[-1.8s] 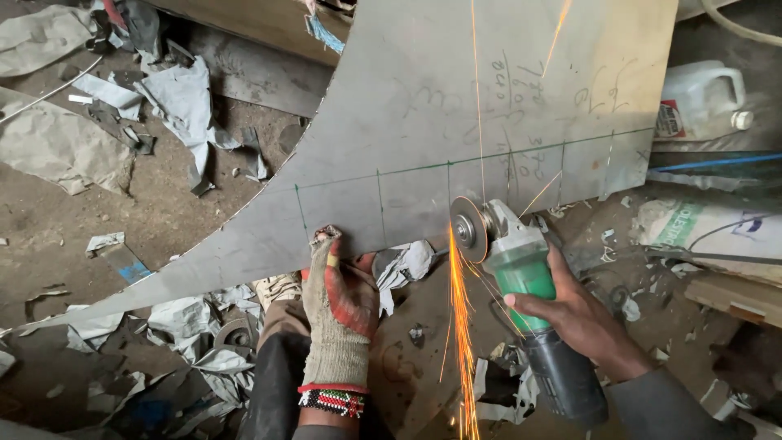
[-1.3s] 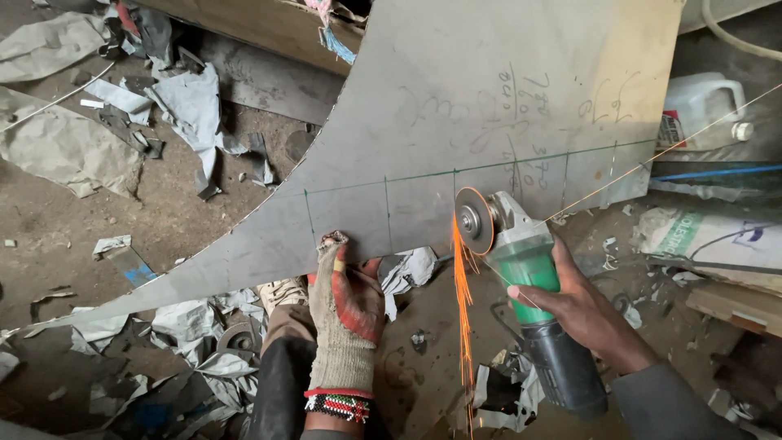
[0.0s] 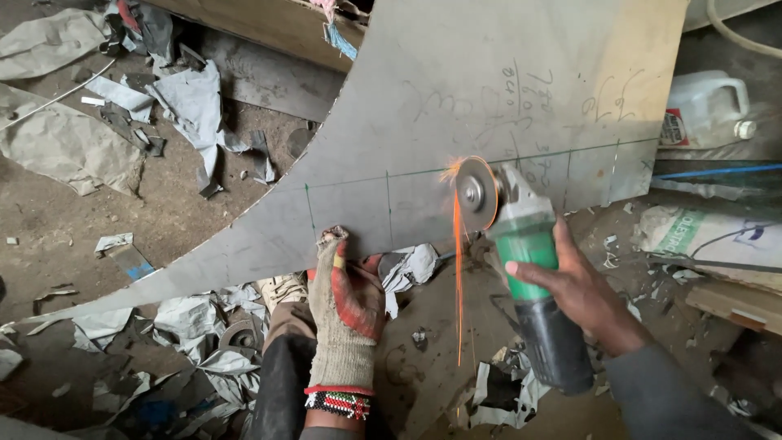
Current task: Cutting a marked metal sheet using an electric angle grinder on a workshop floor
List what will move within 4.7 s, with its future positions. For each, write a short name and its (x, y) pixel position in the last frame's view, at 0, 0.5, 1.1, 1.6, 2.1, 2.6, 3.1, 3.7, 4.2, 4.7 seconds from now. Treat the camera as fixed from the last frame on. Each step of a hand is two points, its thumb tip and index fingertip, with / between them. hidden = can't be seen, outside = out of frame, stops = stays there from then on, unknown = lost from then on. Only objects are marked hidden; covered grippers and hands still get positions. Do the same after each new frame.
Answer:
green and black angle grinder: (529, 257) (516, 320) (518, 316) (517, 308) (511, 310) (514, 291) (513, 269) (513, 244) (515, 256) (513, 306)
left hand: (377, 248)/(340, 236) (373, 252)/(336, 234) (371, 251)/(332, 234) (371, 250)/(334, 234) (348, 259)/(339, 234) (369, 255)/(336, 236) (371, 256)/(338, 233) (369, 242)/(332, 228) (367, 241)/(329, 226) (368, 252)/(332, 235)
right hand: (495, 274)/(533, 211) (503, 323)/(529, 265) (505, 318)/(537, 262) (502, 315)/(528, 262) (493, 316)/(525, 260) (498, 295)/(527, 240) (492, 276)/(524, 214) (472, 257)/(518, 196) (478, 264)/(519, 207) (496, 313)/(528, 257)

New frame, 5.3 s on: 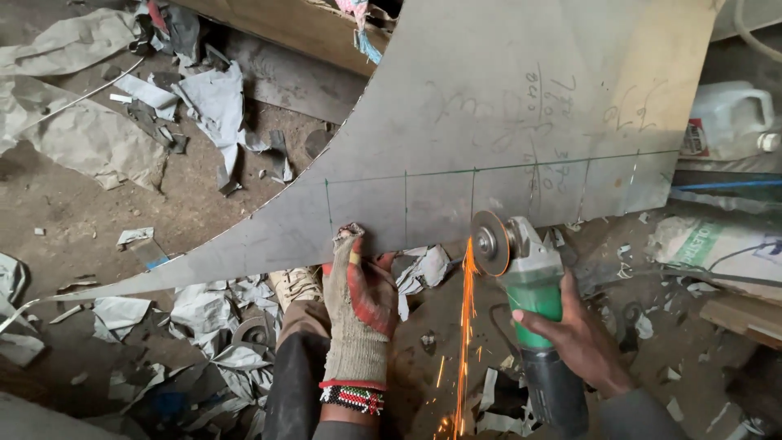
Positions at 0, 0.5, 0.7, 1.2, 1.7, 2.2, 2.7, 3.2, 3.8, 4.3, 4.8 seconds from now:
green and black angle grinder: (536, 304) (535, 272) (536, 262) (535, 249) (531, 298) (528, 309) (523, 316) (525, 313) (529, 291) (526, 266) (529, 250)
left hand: (388, 255)/(354, 237) (384, 252)/(354, 233) (389, 249)/(356, 233) (386, 246)/(353, 232) (385, 256)/(352, 239) (380, 259)/(357, 240) stops
right hand: (521, 309)/(561, 260) (517, 277)/(543, 226) (501, 266)/(548, 208) (497, 261)/(539, 204) (514, 301)/(558, 253) (510, 314)/(554, 262) (506, 318)/(551, 271) (507, 317)/(538, 269) (512, 297)/(534, 249) (510, 271)/(534, 222) (498, 262)/(540, 210)

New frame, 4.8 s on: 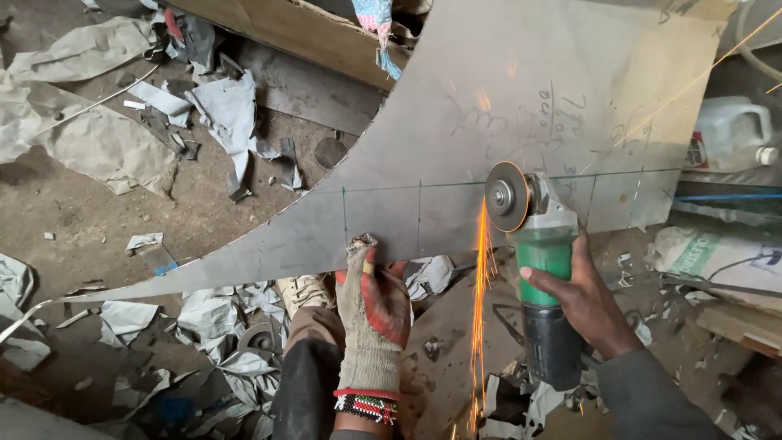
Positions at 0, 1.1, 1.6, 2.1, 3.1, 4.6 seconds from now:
green and black angle grinder: (545, 263) (539, 318) (538, 317) (541, 312) (545, 263) (538, 307)
left hand: (394, 267)/(373, 242) (399, 266)/(373, 246) (399, 265)/(374, 246) (398, 266)/(376, 248) (402, 244)/(369, 240) (394, 272)/(379, 246)
right hand: (516, 274)/(555, 223) (522, 321)/(569, 275) (522, 319)/(546, 280) (526, 315)/(560, 271) (509, 270)/(557, 214) (523, 311)/(550, 262)

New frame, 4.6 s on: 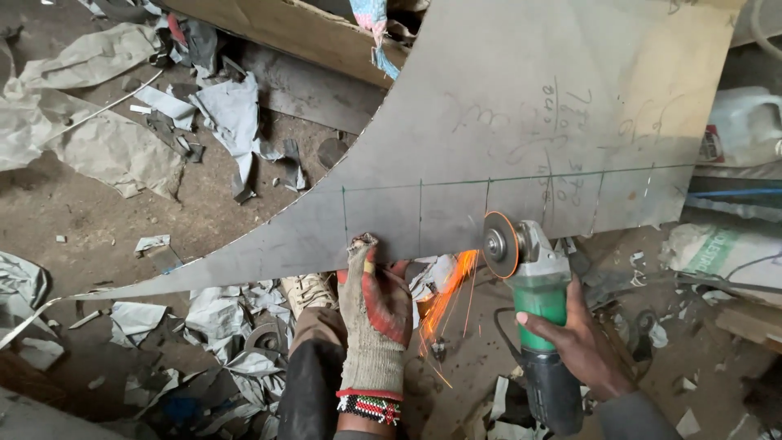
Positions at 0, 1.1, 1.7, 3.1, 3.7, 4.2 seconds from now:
green and black angle grinder: (541, 308) (535, 301) (545, 269) (538, 275) (540, 272) (553, 308)
left hand: (393, 272)/(378, 246) (386, 261)/(374, 244) (375, 270)/(375, 244) (394, 262)/(371, 240) (386, 266)/(369, 244) (400, 266)/(376, 243)
right hand: (524, 311)/(554, 261) (518, 305)/(569, 260) (527, 274)/(550, 219) (520, 280)/(550, 227) (520, 276)/(546, 229) (540, 307)/(565, 256)

